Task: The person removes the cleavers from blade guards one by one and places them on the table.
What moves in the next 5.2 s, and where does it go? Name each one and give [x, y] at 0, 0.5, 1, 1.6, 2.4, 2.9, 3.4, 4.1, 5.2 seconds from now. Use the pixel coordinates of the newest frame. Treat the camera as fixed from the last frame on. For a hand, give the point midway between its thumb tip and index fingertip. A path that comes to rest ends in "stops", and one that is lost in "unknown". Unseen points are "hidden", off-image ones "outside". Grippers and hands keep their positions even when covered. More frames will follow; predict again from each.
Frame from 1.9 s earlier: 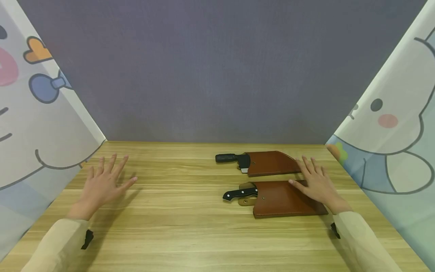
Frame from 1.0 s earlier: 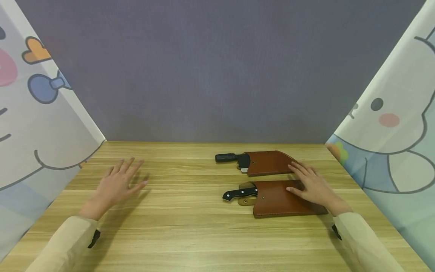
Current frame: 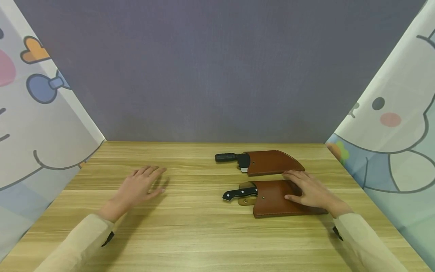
left hand: [161, 182] [175, 186] [190, 190] [207, 198] [228, 199] [239, 196] [245, 195] stops
right hand: [287, 189] [282, 193] [279, 197] [277, 200] stops

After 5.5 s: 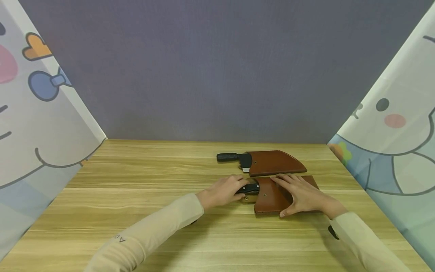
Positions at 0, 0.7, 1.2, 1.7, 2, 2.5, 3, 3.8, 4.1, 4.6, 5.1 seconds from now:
left hand: [248, 193] [247, 191] [246, 191] [244, 192] [242, 192] [238, 191] [234, 191] [228, 193] [226, 192] [223, 192] [219, 192]

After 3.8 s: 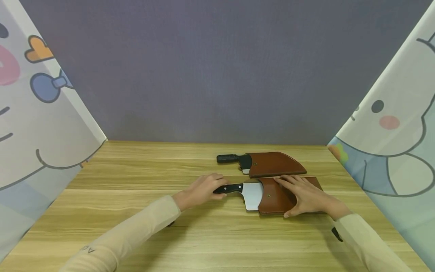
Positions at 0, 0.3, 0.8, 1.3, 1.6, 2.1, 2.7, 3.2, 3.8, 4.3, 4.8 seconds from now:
silver cleaver with riveted black handle: [249, 193] [248, 194] [247, 194] [244, 194] [243, 194] [241, 194] [239, 194] [236, 195] [234, 195] [229, 194] [222, 195]
rectangular brown leather blade guard: [285, 195] [286, 195] [287, 194] [288, 195] [289, 195] hidden hidden [293, 195] [296, 195] [298, 193] [299, 194]
left hand: [228, 193] [226, 193] [223, 193] [219, 193] [217, 193] [214, 192] [210, 192] [208, 194] [204, 194] [198, 193] [189, 193]

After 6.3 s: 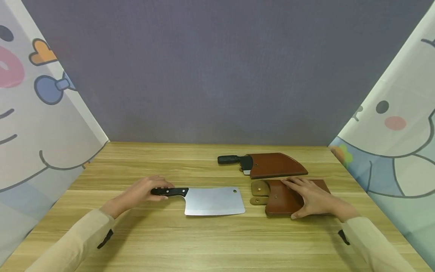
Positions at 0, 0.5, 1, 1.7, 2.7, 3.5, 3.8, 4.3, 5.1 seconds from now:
left hand: [166, 197] [165, 198] [166, 200] [167, 200] [169, 199] [189, 193] [199, 192] [211, 186] [224, 165]

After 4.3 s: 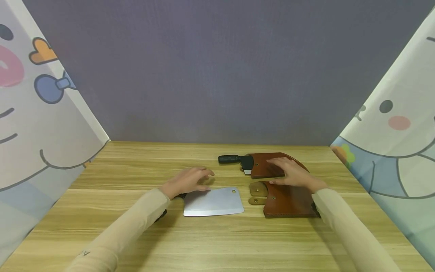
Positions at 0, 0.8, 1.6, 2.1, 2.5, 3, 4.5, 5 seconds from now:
left hand: [211, 185] [224, 164] [226, 158] [227, 160] stops
right hand: [271, 173] [267, 164] [266, 164] [265, 166] stops

